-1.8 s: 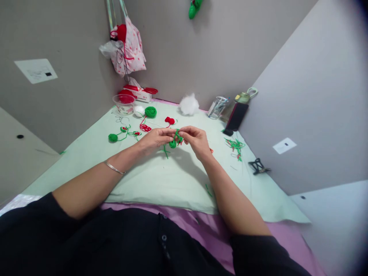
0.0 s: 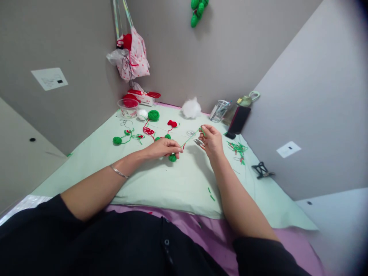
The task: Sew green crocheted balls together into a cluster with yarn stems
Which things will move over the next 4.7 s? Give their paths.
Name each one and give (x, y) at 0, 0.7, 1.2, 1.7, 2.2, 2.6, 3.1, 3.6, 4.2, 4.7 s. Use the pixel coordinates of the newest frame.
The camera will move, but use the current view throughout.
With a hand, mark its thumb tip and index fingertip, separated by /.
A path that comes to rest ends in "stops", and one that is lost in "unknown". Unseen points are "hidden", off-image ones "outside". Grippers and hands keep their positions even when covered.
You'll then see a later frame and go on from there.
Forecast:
cluster of green crocheted balls: (163, 138) (163, 138) (163, 138) (163, 138) (163, 138) (163, 138) (163, 138) (169, 141) (166, 140) (168, 143)
green crocheted ball with yarn stem: (173, 157) (180, 155) (181, 156) (172, 159) (171, 161) (170, 160) (168, 162) (175, 157) stops
sewing needle with green yarn: (201, 127) (178, 138) (177, 139) (184, 134) (188, 129) (184, 134) (179, 138) (196, 130) (195, 133) hidden
left hand: (184, 150)/(183, 152) (177, 134)/(174, 136) (177, 135)/(172, 137) (178, 143)/(176, 145) (184, 143)/(178, 148) (187, 145)/(184, 152) (179, 134)/(175, 138) (170, 139)/(166, 139) (166, 136)/(164, 138) (178, 134)/(174, 137)
right hand: (201, 126)/(203, 127) (179, 138)/(181, 140) (179, 139)/(180, 140) (184, 134)/(185, 136) (189, 131)/(190, 133) (186, 132)/(187, 134) (181, 137)/(181, 138) (195, 127)/(197, 131) (194, 131)/(193, 126) (178, 138)/(176, 137)

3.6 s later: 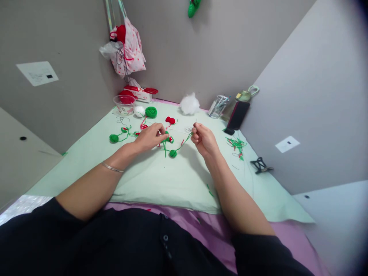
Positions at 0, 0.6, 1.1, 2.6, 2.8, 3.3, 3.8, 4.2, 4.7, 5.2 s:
sewing needle with green yarn: (193, 126) (193, 129) hidden (183, 129) (181, 131) (179, 132) (179, 132) stops
left hand: (168, 135)/(163, 136) (163, 132)/(162, 135) (175, 131)/(171, 134) (177, 133)/(178, 132) (176, 133)/(178, 132) (176, 134)/(180, 133) (176, 133)/(180, 134) (176, 133)/(180, 134) (176, 133)/(179, 135) (177, 135)/(178, 139)
right hand: (193, 122)/(195, 126) (191, 127)/(191, 122) (175, 135)/(174, 134) (183, 129)/(185, 129) (182, 130)/(185, 130) (179, 131)/(183, 132) (179, 131)/(182, 133) (180, 130)/(183, 134) (178, 132)/(181, 135) (177, 133)/(182, 134)

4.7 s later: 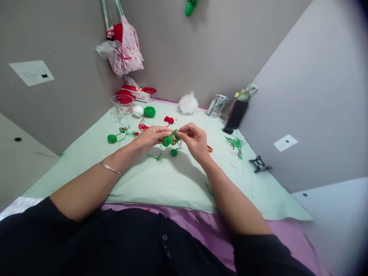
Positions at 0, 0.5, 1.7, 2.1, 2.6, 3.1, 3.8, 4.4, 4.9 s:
cluster of green crocheted balls: (169, 140) (169, 141) (168, 141) (168, 141) (168, 142) (167, 140) (168, 140) (169, 144) (172, 151)
left hand: (175, 133)/(177, 135) (175, 135)/(177, 138) (175, 135)/(178, 139) (174, 134)/(176, 139) (176, 135)/(174, 140) (174, 132)/(174, 135) (175, 134)/(174, 131) (175, 132)/(174, 135) (178, 140)/(175, 145)
right hand: (176, 132)/(180, 134) (176, 132)/(180, 133) (177, 132)/(179, 134) (176, 132)/(180, 133) (175, 133)/(178, 136) (177, 130)/(178, 133) (176, 133)/(177, 136) (173, 137)/(175, 141) (175, 137)/(174, 139)

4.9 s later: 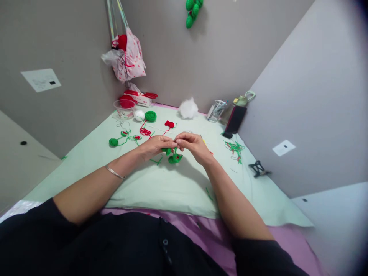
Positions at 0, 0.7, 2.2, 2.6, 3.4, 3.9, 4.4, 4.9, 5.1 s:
cluster of green crocheted balls: (173, 155) (175, 167) (167, 142) stops
green crocheted ball with yarn stem: (172, 159) (174, 174) hidden hidden hidden hidden hidden hidden hidden
sewing needle with green yarn: (175, 142) (193, 129) (180, 133) (183, 131) (177, 136) stops
left hand: (179, 145)/(175, 150) (181, 160)/(179, 164) (170, 129)/(173, 134) (170, 129)/(172, 134) (167, 129)/(173, 134) (169, 130)/(171, 134) stops
right hand: (175, 142)/(175, 143) (193, 125)/(194, 131) (182, 135)/(182, 134) (184, 134)/(184, 131) (178, 137)/(178, 137) (176, 139)/(176, 139) stops

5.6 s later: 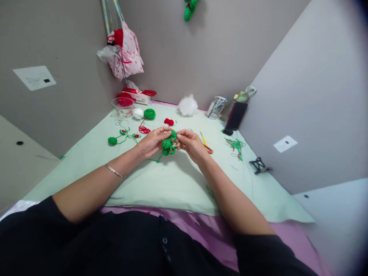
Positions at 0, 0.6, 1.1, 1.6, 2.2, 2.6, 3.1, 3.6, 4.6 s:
cluster of green crocheted balls: (169, 143) (166, 148) (171, 151) (171, 154) (166, 140) (166, 140) (167, 140) (172, 141) (173, 143)
sewing needle with green yarn: (176, 135) (173, 136) (186, 130) (207, 119) (186, 124) (176, 133) (175, 135) stops
left hand: (173, 132)/(172, 132) (175, 131)/(171, 139) (181, 139)/(178, 145) (181, 144)/(180, 149) (169, 128)/(174, 128) (169, 127)/(172, 130) (171, 128)/(172, 129) (172, 135)/(173, 129) (175, 135)/(175, 132)
right hand: (175, 136)/(177, 136) (174, 137)/(174, 138) (187, 125)/(189, 128) (202, 117)/(208, 126) (188, 126)/(186, 125) (179, 133)/(178, 133) (178, 136)/(175, 136) (177, 136)/(178, 137) (176, 135)/(179, 138)

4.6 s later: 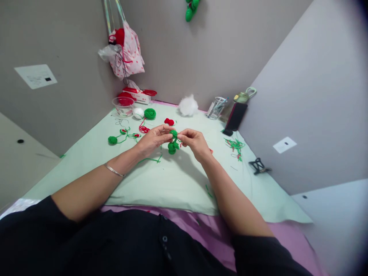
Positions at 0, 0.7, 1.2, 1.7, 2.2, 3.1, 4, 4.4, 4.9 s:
cluster of green crocheted balls: (173, 143) (172, 142) (172, 151) (173, 149) (170, 143) (171, 142) (173, 143) (172, 142) (177, 146)
sewing needle with green yarn: (178, 136) (177, 137) (185, 130) (202, 120) (177, 132) (176, 136) stops
left hand: (175, 135)/(175, 132) (175, 136)/(174, 133) (179, 146)/(176, 144) (177, 139)/(176, 139) (173, 132)/(175, 131) (173, 138)/(175, 130) (175, 136)/(175, 131) (175, 137)/(172, 134) (178, 142)/(178, 140)
right hand: (176, 135)/(179, 138) (176, 136)/(180, 136) (186, 126)/(187, 131) (203, 116)/(204, 122) (180, 135)/(179, 137) (178, 139)/(177, 140) (174, 136)/(179, 139) (176, 140)/(177, 136) (178, 136)/(179, 138)

